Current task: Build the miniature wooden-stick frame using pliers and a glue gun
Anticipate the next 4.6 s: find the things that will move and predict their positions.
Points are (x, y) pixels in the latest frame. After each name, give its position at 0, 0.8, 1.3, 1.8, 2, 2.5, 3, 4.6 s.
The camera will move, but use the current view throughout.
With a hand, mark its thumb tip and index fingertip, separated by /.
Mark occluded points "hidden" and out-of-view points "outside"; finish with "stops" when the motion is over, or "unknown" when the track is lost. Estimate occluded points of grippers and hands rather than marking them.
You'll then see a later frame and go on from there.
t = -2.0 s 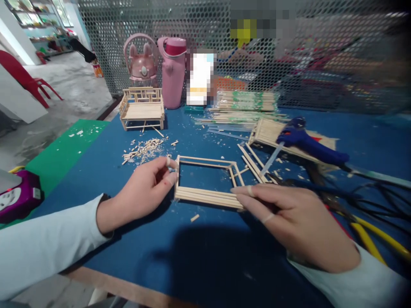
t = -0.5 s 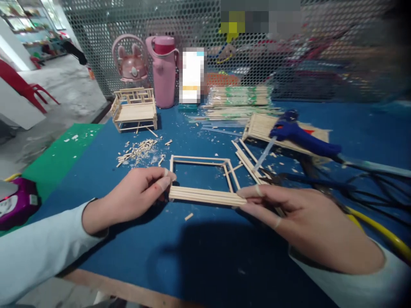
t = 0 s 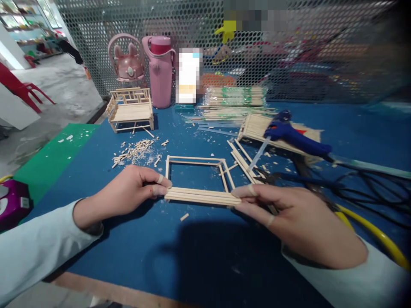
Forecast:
blue hot glue gun: (294, 138) (294, 138) (294, 138) (290, 135) (291, 132) outside (350, 198) (219, 170)
trimmed wooden stick: (200, 192) (215, 196) (217, 195) (216, 194) (219, 193) (214, 159) (163, 181) (195, 246)
left hand: (169, 189)/(171, 194) (212, 207)/(217, 202) (210, 203)/(217, 205) (209, 201)/(214, 214) (208, 198)/(217, 211) (209, 165)/(207, 176) (172, 191)/(169, 190) (181, 245)/(190, 233)
right hand: (236, 199)/(231, 202) (235, 203)/(229, 202) (255, 205)/(240, 207) (284, 144)/(285, 132) (291, 141)/(291, 135) (379, 120)/(363, 142) (361, 206)/(344, 231) (224, 175)/(243, 190)

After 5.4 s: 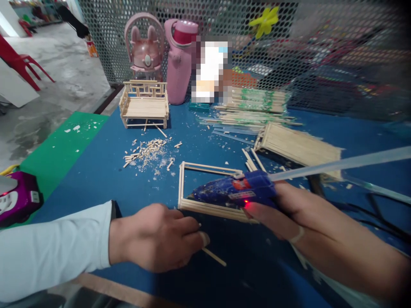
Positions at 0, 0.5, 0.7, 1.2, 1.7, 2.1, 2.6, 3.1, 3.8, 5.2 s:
blue hot glue gun: (238, 192) (299, 155) (316, 145) (313, 151) stops
trimmed wooden stick: (207, 252) (221, 225) (229, 205) (226, 206) (226, 207) (221, 208) (205, 203) (199, 201) (216, 204) (216, 204)
left hand: (190, 251)/(203, 242) (200, 227)/(221, 224) (218, 202)/(228, 209) (222, 204)/(218, 215) (219, 203)/(217, 218) (222, 195)/(231, 197) (193, 214)/(187, 172) (191, 212)/(187, 164) (187, 216)/(171, 203) (178, 206)/(176, 197)

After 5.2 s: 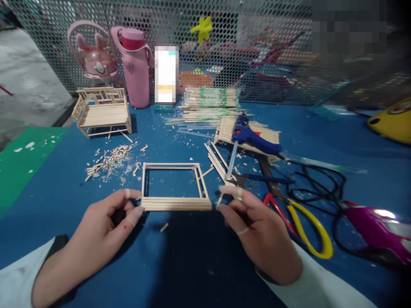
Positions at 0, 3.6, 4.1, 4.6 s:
long wooden stick: hidden (209, 212) (177, 192) (176, 193)
left hand: (139, 209)/(141, 201) (152, 215)/(154, 220) (134, 178)/(135, 170) (141, 185)/(139, 173)

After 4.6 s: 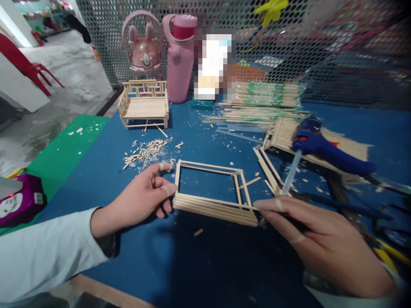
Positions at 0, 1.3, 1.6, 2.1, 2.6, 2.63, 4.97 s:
left hand: (178, 184)/(175, 171) (186, 191)/(174, 173) (181, 185)/(177, 175) (182, 192)/(176, 175) (174, 189)/(175, 179) (172, 188)/(174, 179) outside
right hand: (264, 206)/(254, 208) (261, 211)/(261, 223) (258, 209)/(258, 219) (258, 210)/(258, 220) (265, 210)/(264, 223) (268, 210)/(267, 223) unknown

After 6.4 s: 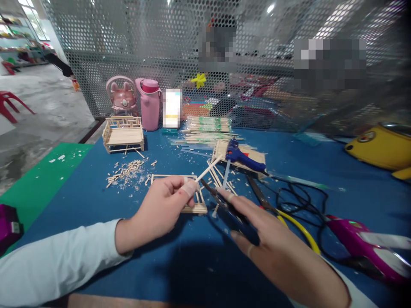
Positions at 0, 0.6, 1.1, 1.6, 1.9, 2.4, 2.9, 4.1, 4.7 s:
dark blue-handled pliers: (230, 212) (227, 214) (233, 220) (228, 224) (221, 218) (271, 223) (250, 208) stops
long wooden stick: (202, 175) (208, 184) (215, 188) (216, 197) (194, 203) (190, 201) (189, 201) (178, 200) (179, 202)
left hand: (199, 181)/(195, 200) (202, 194)/(199, 212) (210, 198)/(204, 210) (214, 209)/(192, 227) (206, 199)/(197, 225) (180, 208)/(186, 218) (189, 200)/(188, 211) (159, 196)/(154, 186) (161, 196)/(151, 186)
right hand: (233, 224)/(215, 191) (236, 228)/(210, 196) (241, 236)/(212, 201) (243, 239)/(214, 204) (241, 229)/(219, 189) (264, 230)/(263, 205) (252, 256)/(238, 229) (203, 208)/(195, 199) (204, 213)/(203, 191)

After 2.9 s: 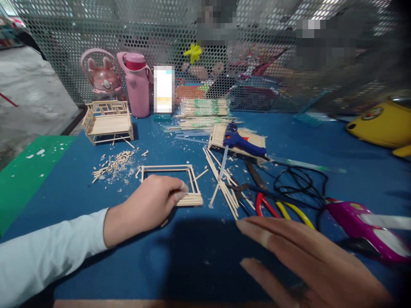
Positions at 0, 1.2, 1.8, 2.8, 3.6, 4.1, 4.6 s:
blue hot glue gun: (241, 143) (241, 143) (241, 143) (241, 143) (238, 142) (250, 136) (264, 184)
long wooden stick: (183, 193) (171, 192) (173, 194) (172, 192) (181, 194) (140, 159) (138, 181)
left hand: (183, 192)/(181, 204) (149, 189)/(145, 178) (152, 189)/(142, 178) (142, 189)/(142, 172) (173, 195)/(172, 207) (146, 168)/(147, 159) (145, 187)/(144, 186)
right hand: (252, 251)/(237, 223) (198, 199)/(190, 189) (200, 204)/(198, 181) (198, 199)/(195, 195) (249, 153)/(242, 139) (245, 138)/(245, 137) (270, 192)/(273, 206)

